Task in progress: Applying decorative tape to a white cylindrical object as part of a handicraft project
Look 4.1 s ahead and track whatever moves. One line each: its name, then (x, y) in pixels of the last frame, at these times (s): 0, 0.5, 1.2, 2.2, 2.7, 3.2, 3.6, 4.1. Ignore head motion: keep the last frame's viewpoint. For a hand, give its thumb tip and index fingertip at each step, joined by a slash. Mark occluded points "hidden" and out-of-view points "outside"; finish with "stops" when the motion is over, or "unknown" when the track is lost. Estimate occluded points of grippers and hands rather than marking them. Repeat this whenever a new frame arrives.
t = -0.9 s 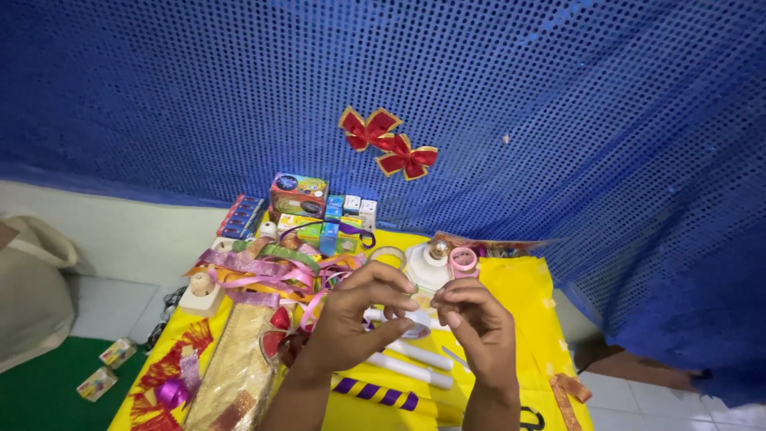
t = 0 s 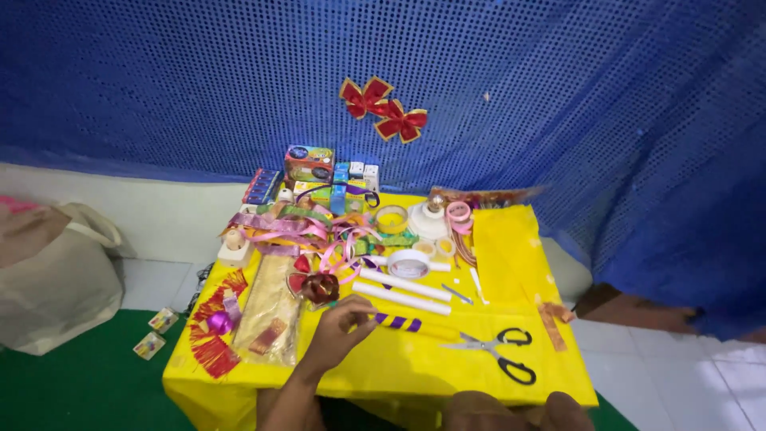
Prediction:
green ribbon: (385, 242) (385, 242) (385, 242) (312, 219) (327, 228) (376, 248) (378, 269) (374, 286)
small piece of white tape: (371, 316) (351, 326) (348, 327) (338, 315) (331, 318) (335, 321) (336, 324) (336, 327)
left hand: (375, 321)/(377, 314) (355, 329)/(358, 324) (350, 329)/(354, 322) (339, 318)/(338, 309) (332, 323)/(330, 310) (335, 326)/(334, 313) (337, 329)/(336, 317) (338, 332)/(340, 320)
right hand: (444, 414)/(435, 368) (427, 376)/(439, 339) (384, 323)/(382, 317) (325, 232)/(326, 224) (343, 226)/(342, 190) (384, 242)/(394, 214) (396, 263)/(395, 254) (385, 272)/(384, 277)

